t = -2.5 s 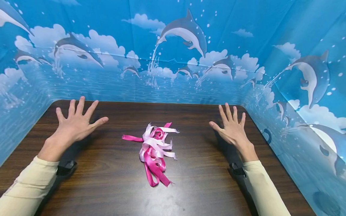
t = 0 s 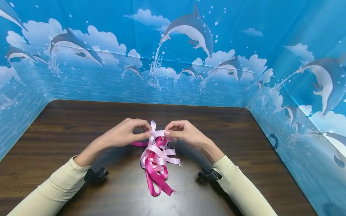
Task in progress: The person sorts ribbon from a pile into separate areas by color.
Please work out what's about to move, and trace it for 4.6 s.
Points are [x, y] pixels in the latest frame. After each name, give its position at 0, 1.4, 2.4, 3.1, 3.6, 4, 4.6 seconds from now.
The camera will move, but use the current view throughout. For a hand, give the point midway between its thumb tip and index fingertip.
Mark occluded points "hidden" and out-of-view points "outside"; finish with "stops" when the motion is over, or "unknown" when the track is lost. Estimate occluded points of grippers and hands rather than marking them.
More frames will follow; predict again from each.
light pink ribbon: [153, 138] [137, 119] [145, 101] [148, 105] [149, 110] stops
left hand: [147, 135] [133, 116] [108, 100] [92, 99] [91, 107] [93, 108] [87, 108]
right hand: [161, 134] [200, 103] [218, 102] [221, 109] [221, 112] [217, 111] [221, 107]

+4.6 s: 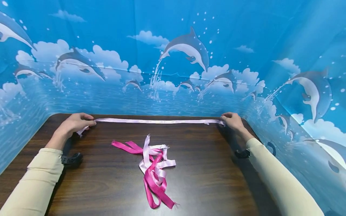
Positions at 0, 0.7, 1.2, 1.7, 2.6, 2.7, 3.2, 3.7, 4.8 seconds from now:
light pink ribbon: [156, 169] [156, 169] [156, 169] [160, 169] [156, 168] [155, 168] [147, 166] [138, 136] [156, 124]
left hand: [89, 120] [111, 123] [154, 155] [159, 159] [165, 159] [164, 159] [152, 152] [135, 137] [100, 122]
right hand: [218, 116] [206, 124] [175, 151] [167, 163] [171, 145] [174, 142] [196, 132] [207, 127] [210, 125]

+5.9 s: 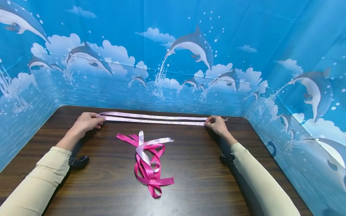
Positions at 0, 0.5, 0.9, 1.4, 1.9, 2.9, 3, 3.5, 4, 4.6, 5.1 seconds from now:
light pink ribbon: [142, 153] [142, 153] [142, 153] [142, 153] [142, 152] [157, 155] [160, 155] [172, 155] [178, 145] [175, 134] [167, 123]
left hand: [100, 120] [99, 119] [87, 111] [87, 104] [76, 93] [147, 136] [149, 140] [145, 146] [137, 140] [127, 127] [118, 117]
right hand: [202, 123] [203, 121] [203, 116] [180, 128] [149, 148] [147, 151] [149, 152] [162, 150] [177, 147] [201, 142] [218, 133]

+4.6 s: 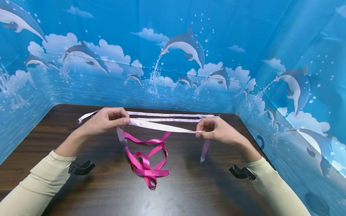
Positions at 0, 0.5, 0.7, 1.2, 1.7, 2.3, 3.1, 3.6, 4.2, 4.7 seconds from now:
light pink ribbon: [169, 128] [162, 119] [161, 118] [155, 115] [153, 120] [152, 126] stops
hot pink ribbon: [146, 164] [146, 164] [146, 164] [146, 164] [146, 164] [146, 164] [146, 164] [146, 164] [147, 165] [161, 152]
left hand: [124, 122] [115, 113] [111, 111] [105, 111] [104, 116] [102, 120] [115, 114] [140, 137] [148, 156] [152, 152]
right hand: [194, 135] [209, 127] [212, 125] [212, 120] [205, 121] [204, 123] [198, 119] [183, 123] [169, 139] [163, 153]

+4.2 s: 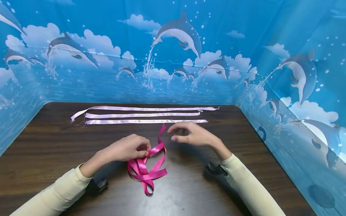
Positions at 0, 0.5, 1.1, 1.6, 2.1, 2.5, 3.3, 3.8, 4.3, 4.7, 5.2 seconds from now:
hot pink ribbon: [143, 164] [156, 150] [165, 149] [169, 144] [168, 137] [163, 133] [154, 129] [152, 132] [150, 133] stops
left hand: [144, 155] [146, 151] [134, 152] [117, 149] [103, 138] [97, 132] [87, 130] [83, 133] [79, 132] [69, 126] [87, 125]
right hand: [165, 136] [159, 151] [173, 148] [189, 143] [204, 136] [206, 133] [212, 127] [214, 132] [215, 132] [215, 124] [178, 143]

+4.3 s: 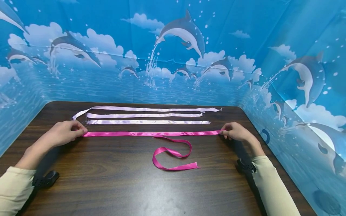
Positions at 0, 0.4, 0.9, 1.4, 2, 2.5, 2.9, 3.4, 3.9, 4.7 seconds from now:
hot pink ribbon: [157, 152] [157, 152] [157, 152] [157, 153] [158, 155] [165, 167] [164, 163] [181, 151] [179, 142] [151, 135]
left hand: [81, 132] [71, 126] [88, 124] [97, 130] [141, 142] [155, 160] [147, 160] [138, 157] [119, 143] [88, 130]
right hand: [217, 133] [218, 126] [180, 144] [181, 146] [167, 152] [165, 163] [170, 161] [180, 152] [188, 142] [198, 139]

